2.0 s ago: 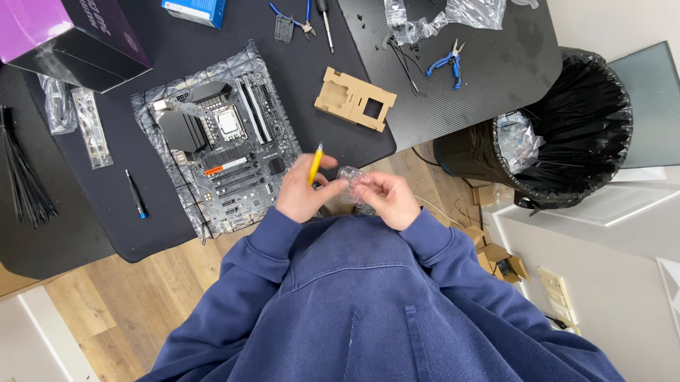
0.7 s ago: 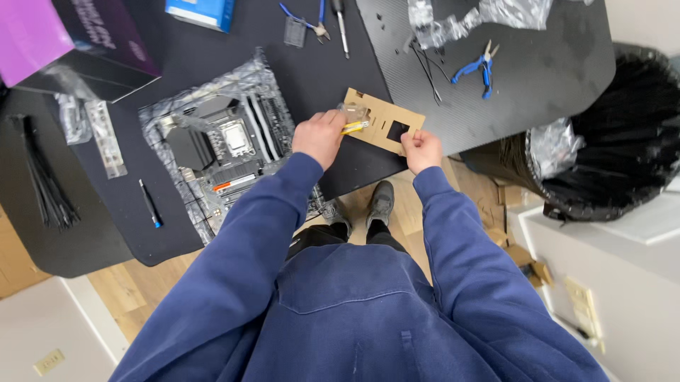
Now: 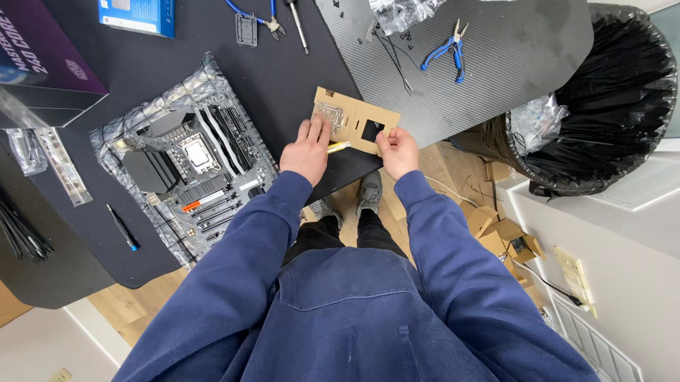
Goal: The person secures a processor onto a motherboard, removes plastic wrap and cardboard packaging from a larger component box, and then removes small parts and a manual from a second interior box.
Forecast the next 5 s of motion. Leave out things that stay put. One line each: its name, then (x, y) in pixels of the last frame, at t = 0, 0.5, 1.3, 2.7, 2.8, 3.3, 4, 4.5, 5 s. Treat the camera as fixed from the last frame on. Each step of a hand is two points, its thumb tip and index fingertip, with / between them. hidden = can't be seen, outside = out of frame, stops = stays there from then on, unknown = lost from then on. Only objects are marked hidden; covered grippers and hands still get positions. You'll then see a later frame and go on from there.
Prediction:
yellow utility knife: (336, 147) (318, 192) (324, 201) (318, 102) (318, 102) (318, 102) (318, 102) (342, 84) (318, 148)
clear plastic CPU clamshell: (330, 116) (368, 120) (536, 26) (532, 31) stops
brown cardboard insert: (356, 122) (391, 123) (539, 50) stops
motherboard on anti-static bag and box: (191, 168) (191, 168) (191, 168) (191, 168) (191, 168) (207, 180) (224, 141) (229, 129) (223, 123)
left hand: (324, 147)/(326, 124) (321, 190)/(323, 179) (328, 205)/(329, 198) (250, 251)/(253, 251) (197, 261)/(200, 259) (179, 243)/(185, 231) (213, 207)/(212, 193) (229, 197)/(222, 184) (150, 234)/(133, 237)
right hand: (380, 134)/(383, 139) (424, 137)/(422, 130) (545, 82)/(541, 88) (383, 157)/(374, 167) (355, 160)/(348, 169) (299, 184)/(312, 178) (334, 132)/(337, 146) (353, 103)/(357, 93) (325, 159)/(333, 153)

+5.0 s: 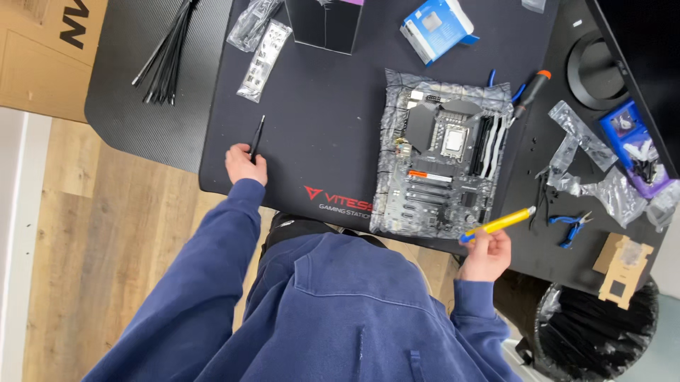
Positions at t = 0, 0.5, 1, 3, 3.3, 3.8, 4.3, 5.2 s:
yellow utility knife: (499, 223) (378, 194) (345, 209) (168, 138) (193, 131) (206, 114) (220, 124) (225, 134)
small black and blue screwdriver: (257, 139) (228, 90) hidden (190, 114) stops
bagged silver I/O shield: (263, 60) (263, 60) (264, 53) (213, 88) stops
clear bag of cables: (253, 23) (253, 23) (249, 16) (189, 69) stops
purple MasterLiquid cooler box: (324, 23) (324, 23) (324, 23) (326, 7) (325, 45) (302, 116) (310, 116) (317, 116)
clear plastic shrink wrap: (324, 23) (324, 23) (324, 23) (326, 7) (325, 45) (302, 116) (310, 116) (317, 116)
left hand: (258, 158)/(246, 149) (234, 110)/(225, 110) (262, 71)/(246, 27) (187, 144)/(198, 153) (207, 137)/(217, 144) (219, 118)/(234, 118) (236, 126)/(252, 123) (228, 149)/(231, 152)
right hand: (482, 230)/(490, 230) (368, 205)/(378, 205) (340, 222)/(348, 222) outside (246, 72)/(280, 20) (279, 164)/(307, 143) (278, 163)/(318, 142) (251, 163)/(276, 140)

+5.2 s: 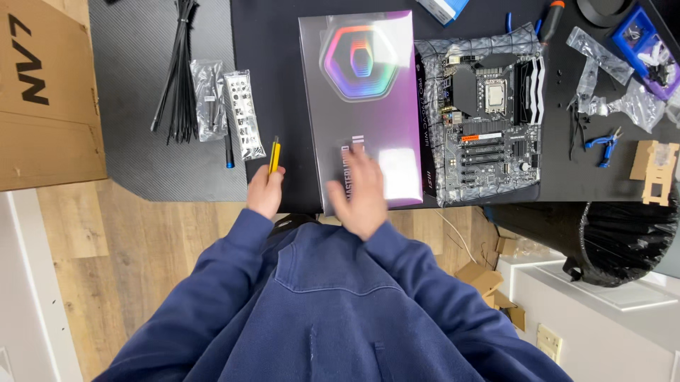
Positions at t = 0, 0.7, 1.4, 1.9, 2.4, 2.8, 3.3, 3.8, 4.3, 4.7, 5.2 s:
yellow utility knife: (274, 157) (346, 201) (359, 141) (374, 26) (312, 30) (275, 32) (286, 36) stops
purple MasterLiquid cooler box: (361, 111) (355, 122) (360, 124) (371, 120) (364, 121) (359, 123) (361, 116) (360, 127) (358, 134) (354, 133) (352, 131)
clear plastic shrink wrap: (361, 111) (355, 122) (360, 124) (354, 90) (355, 76) (340, 77) (336, 74) (333, 84) (343, 84) (335, 77) (334, 76)
left hand: (282, 171)/(282, 172) (339, 216)/(351, 225) (356, 154)/(365, 165) (370, 34)/(382, 52) unknown
right hand: (332, 181)/(350, 150) (375, 193)/(387, 156) (375, 194)/(391, 151) (381, 194)/(384, 159) (382, 188)/(388, 151) (372, 194)/(392, 156) (374, 191)/(367, 163) (375, 191)/(389, 192) (390, 183)/(401, 195) (390, 187)/(394, 196) (384, 179)/(381, 175)

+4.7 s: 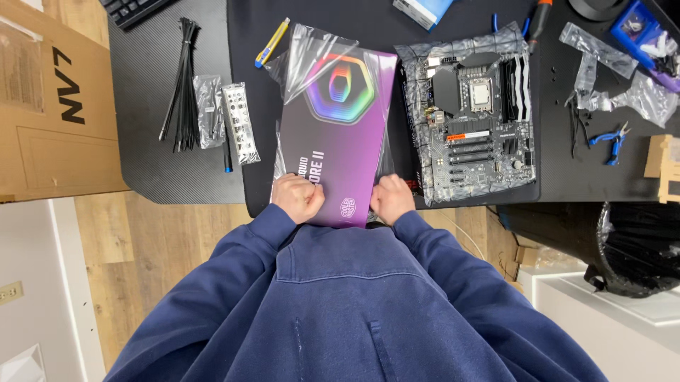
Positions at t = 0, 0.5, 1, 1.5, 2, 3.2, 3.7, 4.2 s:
purple MasterLiquid cooler box: (335, 132) (336, 131) (335, 129) (341, 133) (338, 128) (339, 137) (337, 100) (338, 53)
clear plastic shrink wrap: (313, 80) (316, 80) (313, 84) (312, 85) (318, 81) (309, 106) (319, 130) (321, 78)
left hand: (320, 185)/(305, 203) (327, 188)/(313, 200) (354, 224)/(343, 219) (348, 224)/(344, 220) (342, 221)/(338, 226) (344, 221)/(352, 184) (388, 187)/(376, 137) (338, 4)/outside
right hand: (376, 185)/(381, 194) (375, 179)/(374, 175) (378, 220)/(380, 200) (366, 234)/(367, 209) (367, 226)/(383, 225) (360, 233)/(365, 237) (378, 252)/(401, 254) (372, 121)/(395, 87)

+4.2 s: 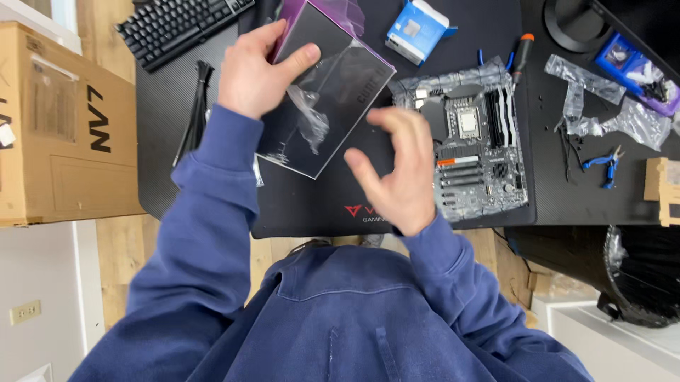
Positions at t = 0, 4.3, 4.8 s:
clear plastic shrink wrap: (308, 111) (371, 217) (381, 221)
right hand: (345, 147)/(364, 118) (403, 283)/(399, 285) (412, 288)/(405, 290)

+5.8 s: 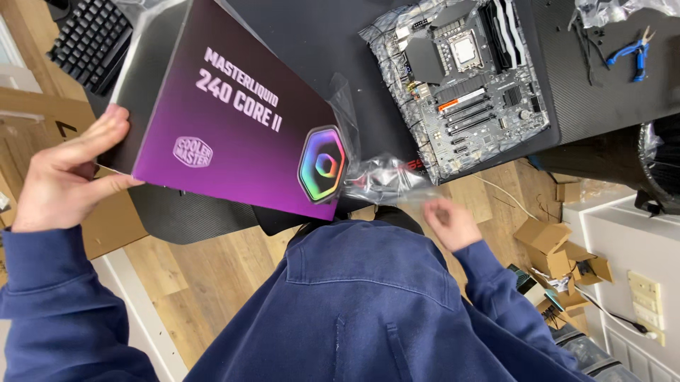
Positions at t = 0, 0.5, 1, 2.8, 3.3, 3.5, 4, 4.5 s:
purple MasterLiquid cooler box: (234, 111) (244, 174) (252, 194) hidden (237, 115) stops
clear plastic shrink wrap: (377, 178) (287, 84) (290, 97) outside outside outside outside outside
left hand: (135, 183)/(122, 120) (150, 217)/(162, 192) (168, 187)/(161, 183) unknown
right hand: (422, 212)/(421, 207) (343, 171)/(347, 166) (359, 147)/(356, 145) outside outside outside outside (594, 191)/(566, 192)

